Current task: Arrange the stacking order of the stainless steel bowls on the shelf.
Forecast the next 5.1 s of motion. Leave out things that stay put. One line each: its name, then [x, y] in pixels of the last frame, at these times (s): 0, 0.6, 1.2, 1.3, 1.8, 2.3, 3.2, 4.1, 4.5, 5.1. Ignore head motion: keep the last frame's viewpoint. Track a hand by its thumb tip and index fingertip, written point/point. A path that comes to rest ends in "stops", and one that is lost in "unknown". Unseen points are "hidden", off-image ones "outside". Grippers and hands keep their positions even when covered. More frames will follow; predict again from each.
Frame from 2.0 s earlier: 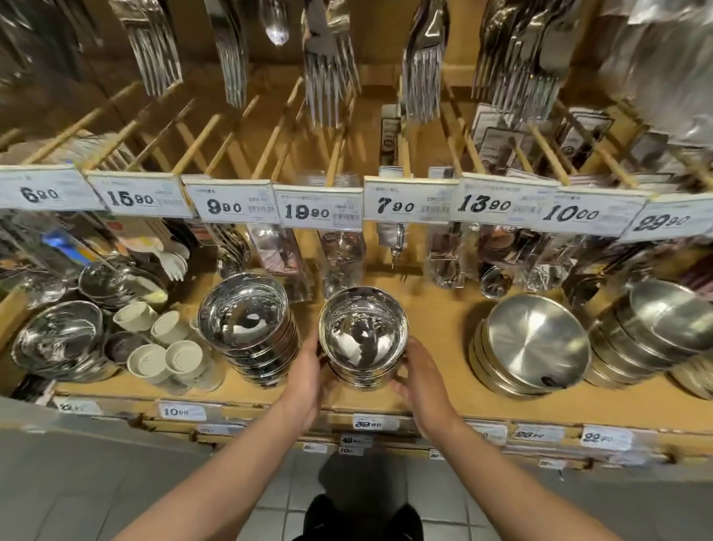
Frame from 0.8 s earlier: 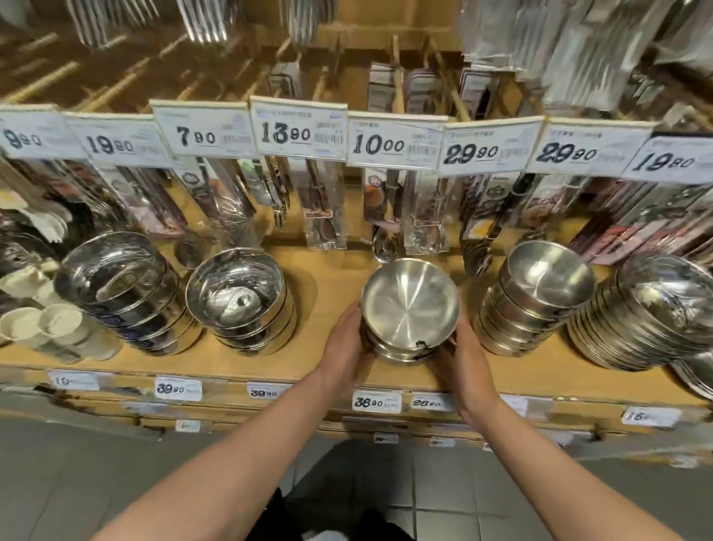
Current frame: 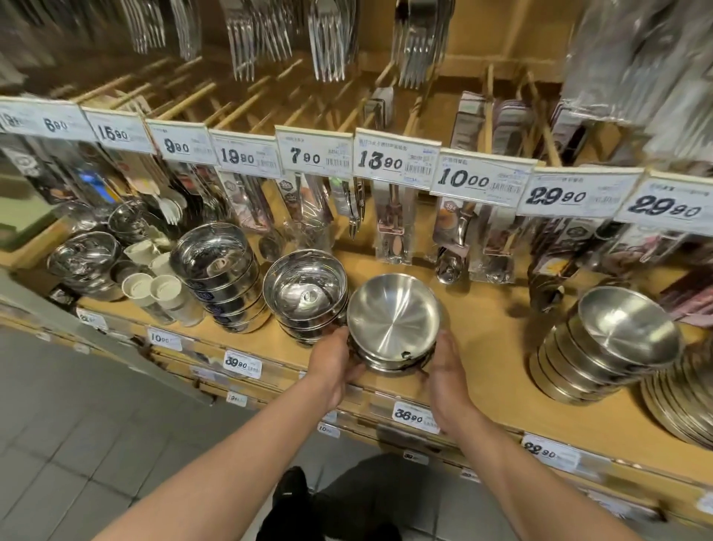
tall stack of polished steel bowls: [221, 274] [221, 274] [221, 274] [221, 274] [225, 274] [223, 273] [209, 278] [201, 313] [266, 347] [454, 381]
left hand: [350, 333]/[362, 330] [333, 332]/[346, 329] [196, 314]/[213, 318] [176, 297]/[199, 299] [188, 280]/[216, 283] [192, 278]/[221, 279] [179, 264]/[218, 268] [175, 292]/[209, 296] [221, 321]/[277, 321] [408, 347]/[444, 349]
right hand: [434, 329]/[419, 325] [425, 330]/[413, 325] [280, 336]/[278, 330] [261, 329]/[261, 315] [247, 308]/[264, 295] [242, 306]/[259, 293] [221, 288]/[254, 285] [223, 337]/[245, 315] [288, 380]/[314, 353] [496, 421]/[488, 387]

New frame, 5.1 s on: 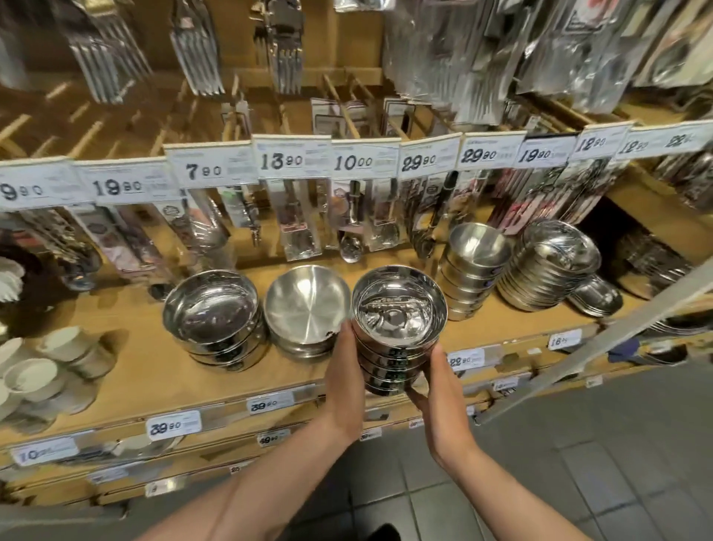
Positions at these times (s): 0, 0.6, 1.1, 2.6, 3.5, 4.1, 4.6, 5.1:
short stack of polished steel bowls: [216, 318] [216, 318] [216, 318] [216, 318] [146, 328] [133, 322] [140, 324] [147, 325]
tall stack of polished steel bowls: [397, 326] [413, 288] [402, 276] stops
left hand: [352, 315]/[377, 308] [378, 284]/[392, 279] [369, 280]/[393, 270] [146, 338]/[152, 333] [104, 329]/[123, 329] [82, 322]/[104, 332] [92, 325]/[117, 326] [91, 330]/[113, 324]
right hand: [435, 339]/[417, 324] [444, 292]/[425, 286] [432, 280]/[416, 274] [269, 345]/[260, 336] [190, 312]/[175, 318] [168, 315]/[155, 316] [177, 311]/[166, 310] [179, 303]/[178, 293]

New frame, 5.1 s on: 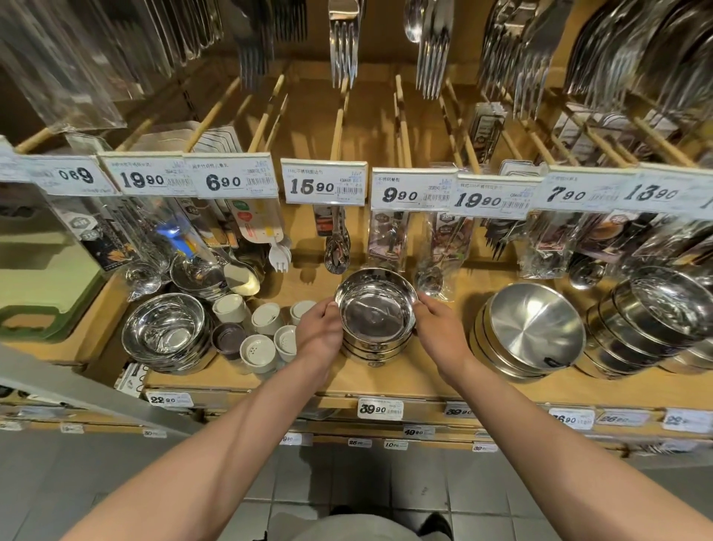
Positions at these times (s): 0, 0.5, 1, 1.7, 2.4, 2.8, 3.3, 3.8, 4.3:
stack of wide brushed steel bowls: [528, 331] [528, 331] [528, 331] [522, 330] [501, 326] stops
left hand: [334, 309]/[346, 306] [341, 307]/[338, 299] [416, 307]/[413, 317] [495, 322]/[503, 314] [460, 313]/[473, 321] [458, 302]/[468, 320] [458, 302]/[455, 333] [460, 306]/[457, 323] [457, 316]/[476, 322]
right hand: [414, 300]/[403, 289] [413, 304]/[403, 289] [548, 343]/[537, 333] [569, 343]/[551, 341] [549, 324]/[532, 324] [551, 317]/[525, 325] [554, 317]/[530, 306] [551, 315]/[528, 302] [545, 314]/[523, 311]

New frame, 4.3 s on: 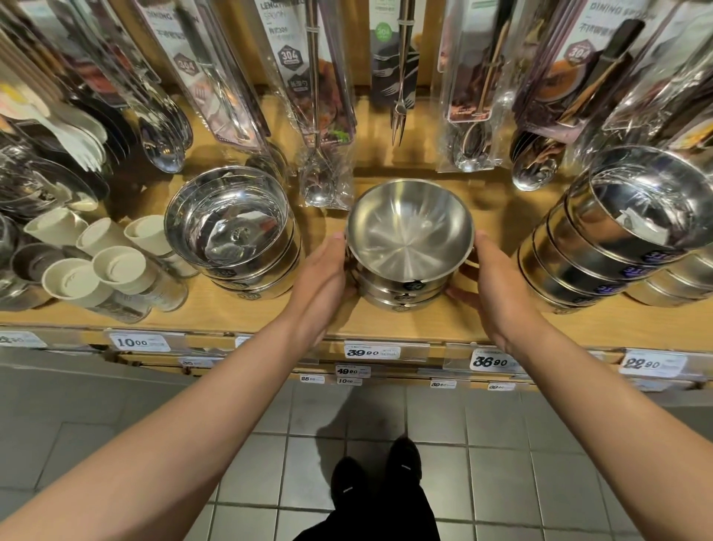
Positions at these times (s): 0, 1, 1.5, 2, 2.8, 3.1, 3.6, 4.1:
tall stack of polished steel bowls: [616, 225] [616, 225] [616, 225] [620, 225] [595, 229] stops
stack of small brushed steel bowls: [680, 279] [680, 279] [680, 279] [680, 279] [680, 279] [680, 279] outside outside
left hand: [348, 232]/[376, 240] [340, 260]/[355, 270] [462, 299]/[470, 305] [556, 222]/[577, 235] [515, 277]/[529, 283] [583, 333]/[600, 338] [682, 235]/[700, 239] [673, 234]/[672, 232]
right hand: [472, 228]/[440, 224] [482, 254]/[464, 246] [681, 307]/[646, 300] [655, 232]/[631, 225] [655, 288]/[615, 284] outside outside outside/[708, 236]

